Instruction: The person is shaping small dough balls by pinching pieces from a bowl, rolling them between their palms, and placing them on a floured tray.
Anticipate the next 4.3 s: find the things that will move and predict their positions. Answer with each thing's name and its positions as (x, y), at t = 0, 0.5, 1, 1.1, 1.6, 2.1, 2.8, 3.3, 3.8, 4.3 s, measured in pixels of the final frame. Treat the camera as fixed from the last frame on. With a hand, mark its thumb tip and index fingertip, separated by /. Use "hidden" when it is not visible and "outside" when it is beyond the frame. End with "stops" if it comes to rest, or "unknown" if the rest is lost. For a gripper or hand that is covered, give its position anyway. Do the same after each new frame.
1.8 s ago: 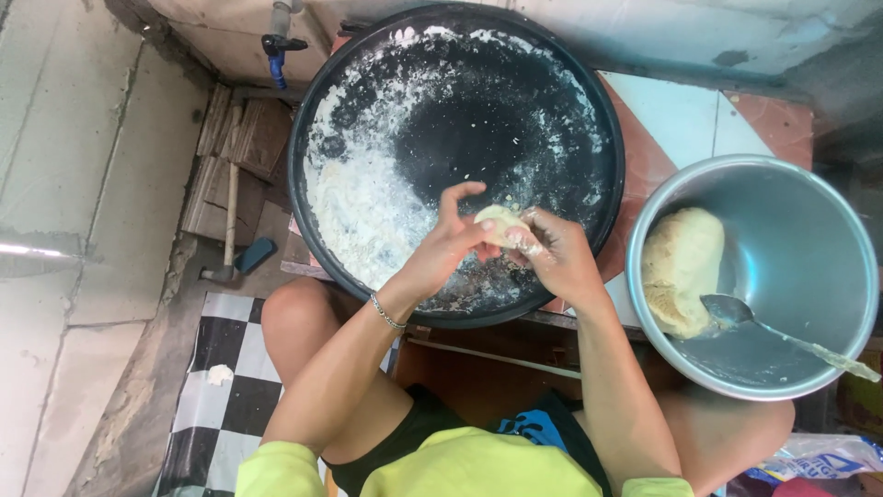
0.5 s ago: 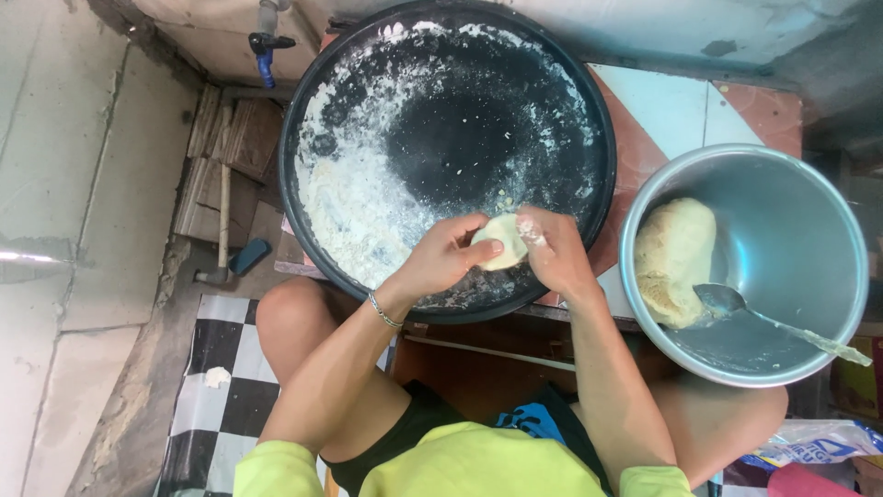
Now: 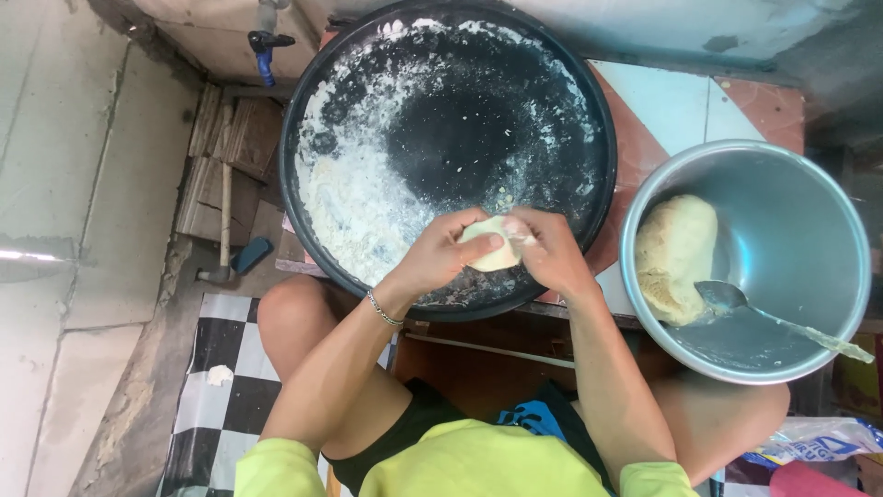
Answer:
small piece of dough: (491, 244) (495, 237) (494, 233) (495, 237) (494, 230) (497, 232) (497, 225) (504, 217) (477, 221) (492, 222)
left hand: (498, 240)/(501, 242) (494, 226)/(499, 222) (489, 218)/(496, 216) (497, 227)/(496, 217) (495, 228)/(496, 209) (494, 226)/(491, 196) (489, 232)/(494, 205) (486, 224)/(496, 212) (486, 214)/(488, 213) (483, 215)/(488, 208)
right hand: (512, 216)/(510, 249) (507, 221)/(504, 246) (511, 210)/(503, 237) (515, 208)/(507, 239) (513, 212)/(506, 229) (508, 213)/(501, 204) (501, 229)/(518, 185) (515, 209)/(519, 187) (483, 236)/(468, 223) (496, 226)/(499, 218)

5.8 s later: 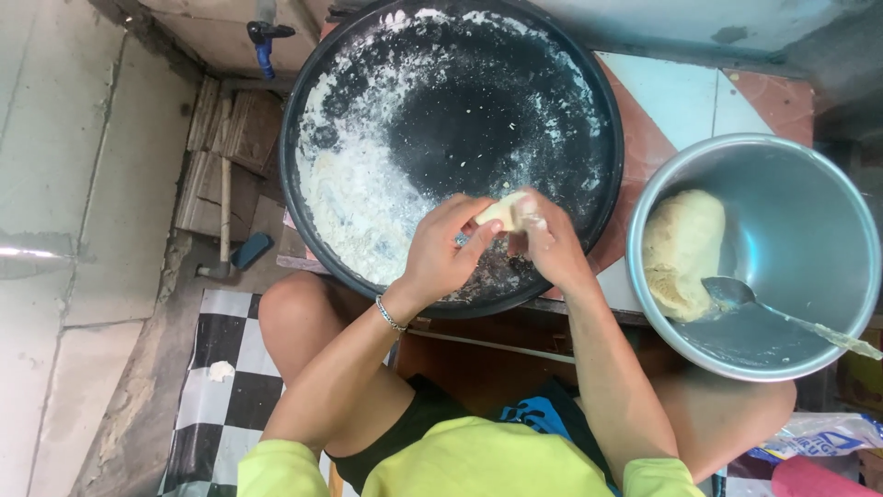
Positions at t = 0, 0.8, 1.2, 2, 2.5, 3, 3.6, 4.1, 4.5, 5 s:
small piece of dough: (502, 213) (506, 226) (506, 219) (490, 234) (469, 218) (477, 244) (480, 248) (515, 236) (427, 173) (453, 197)
left hand: (498, 226)/(500, 205) (492, 214)/(506, 209) (510, 238)/(496, 211) (503, 241)/(502, 229) (478, 204)/(479, 186) (441, 179)/(490, 219) (450, 209)/(500, 225) (502, 237)/(505, 203) (433, 174)/(439, 157) (453, 190)/(456, 165)
right hand: (521, 193)/(503, 221) (515, 204)/(498, 190) (511, 199)/(530, 225) (509, 209)/(499, 241) (513, 205)/(509, 178) (472, 269)/(469, 211) (500, 242)/(485, 188) (554, 223)/(521, 181) (467, 231)/(458, 223) (458, 230)/(466, 226)

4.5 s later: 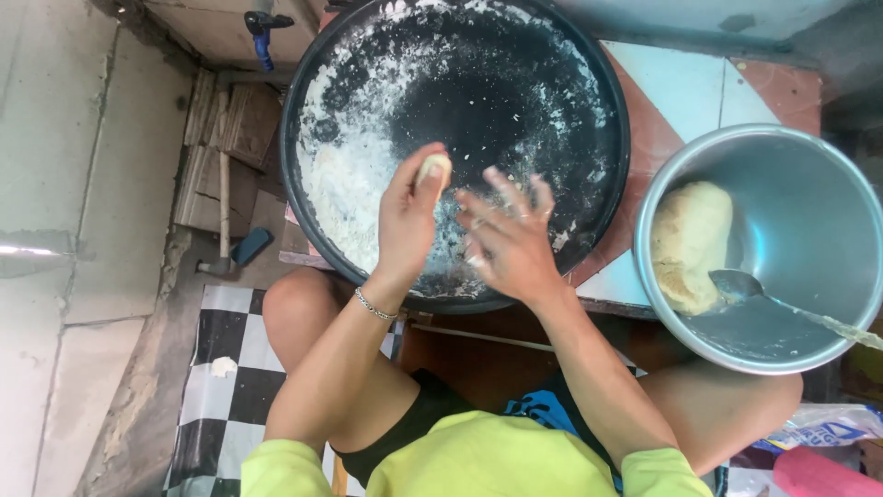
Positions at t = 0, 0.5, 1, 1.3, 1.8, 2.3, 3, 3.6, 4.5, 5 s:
small piece of dough: (435, 171) (462, 196) (461, 217) (499, 256) hidden hidden (508, 239) (493, 249) (474, 264) (498, 260)
left hand: (441, 173)/(446, 155) (462, 189)/(464, 163) (458, 198)/(470, 189) (464, 195)/(505, 195) (509, 232)/(523, 230) (526, 235)/(529, 211) (480, 201)/(523, 203) (474, 218)/(512, 228) (438, 193)/(484, 202) (443, 195)/(496, 191)
right hand: (474, 230)/(465, 222) (465, 229)/(472, 225) (492, 224)/(487, 196) (494, 232)/(474, 244) (536, 206)/(517, 176) (555, 224)/(524, 201) (579, 225)/(528, 215) (504, 224)/(498, 194) (529, 199)/(564, 187) (505, 249)/(469, 246)

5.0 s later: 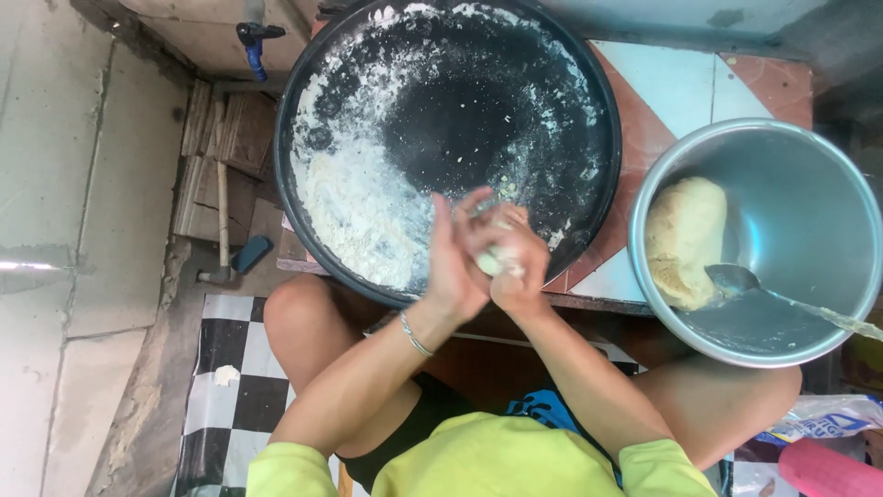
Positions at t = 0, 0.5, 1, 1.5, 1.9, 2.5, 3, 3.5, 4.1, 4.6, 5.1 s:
small piece of dough: (491, 261) (482, 275) (498, 265) (511, 274) (491, 277) (505, 274) (517, 272) (497, 270) (507, 266) (517, 263) (498, 279)
left hand: (434, 198)/(488, 191) (439, 201)/(490, 214) (467, 216)/(501, 202) (466, 206)/(506, 191) (433, 209)/(506, 216) (451, 217)/(525, 207) (463, 196)/(514, 187) (438, 198)/(501, 202) (548, 296)/(553, 269) (551, 295)/(548, 204) (469, 229)/(494, 201)
right hand: (497, 250)/(461, 248) (495, 241)/(485, 202) (537, 212)/(522, 184) (601, 234)/(519, 234) (513, 249)/(480, 216) (506, 239)/(498, 182) (609, 234)/(526, 238) (535, 243)/(478, 247) (555, 240)/(496, 184) (557, 179)/(519, 197) (516, 230)/(499, 200)

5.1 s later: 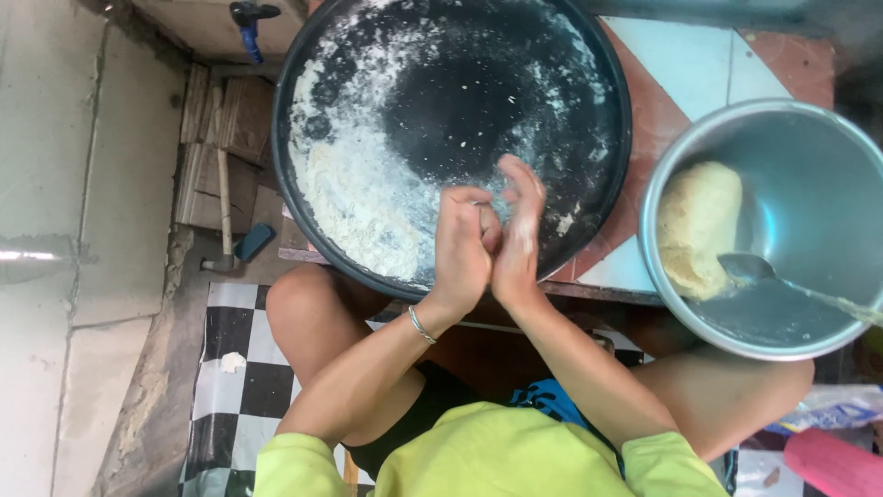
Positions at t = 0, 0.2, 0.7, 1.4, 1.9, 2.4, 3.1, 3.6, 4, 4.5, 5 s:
small piece of dough: (502, 267) (494, 273) (498, 237) (515, 209) (516, 219) (462, 194) (500, 216) (493, 194) (504, 178) (513, 191) (507, 194)
left hand: (471, 216)/(498, 185) (433, 192)/(494, 173) (455, 183)/(508, 202) (465, 137)/(523, 143) (521, 195)/(517, 163) (463, 169)/(463, 147) (482, 172)/(494, 159) (454, 157)/(490, 139) (515, 199)/(508, 156) (505, 200)/(502, 204) (504, 195)/(497, 217)
right hand: (520, 216)/(503, 185) (528, 252)/(485, 262) (535, 242)/(488, 204) (534, 192)/(511, 166) (564, 136)/(563, 117) (515, 185)/(517, 120) (505, 191)/(486, 143) (490, 196)/(494, 170) (498, 195)/(508, 162) (528, 177)/(520, 200) (531, 176)/(510, 198)

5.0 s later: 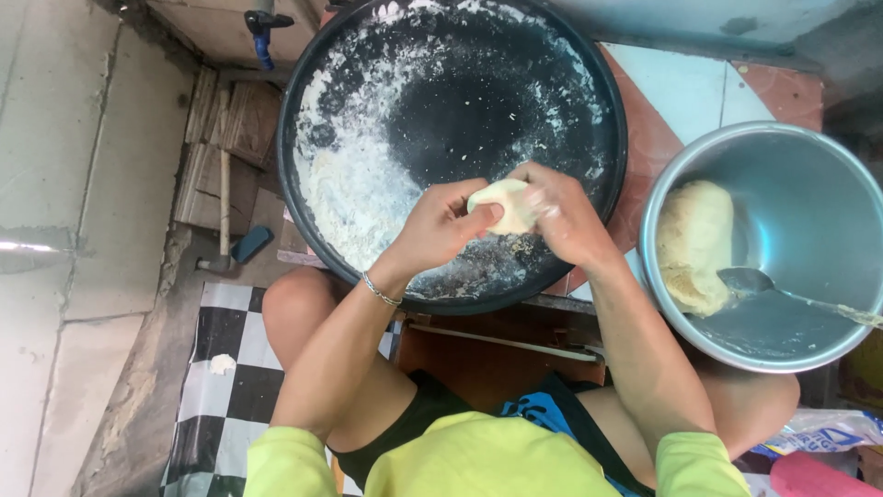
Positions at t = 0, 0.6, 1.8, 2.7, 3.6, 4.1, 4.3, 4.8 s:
small piece of dough: (504, 207) (502, 208) (498, 182) (501, 196) (499, 179) (499, 185) (506, 174) (493, 183)
left hand: (501, 208)/(493, 229) (495, 205)/(497, 225) (485, 177)/(490, 182) (480, 194)/(489, 183) (484, 178)/(482, 162) (483, 188)/(482, 166) (505, 209)/(493, 154) (490, 191)/(494, 166)
right hand: (526, 190)/(506, 211) (506, 186)/(510, 202) (512, 175)/(499, 189) (510, 171)/(483, 206) (524, 160)/(496, 181) (505, 168)/(486, 182) (501, 170)/(491, 177) (529, 166)/(489, 153)

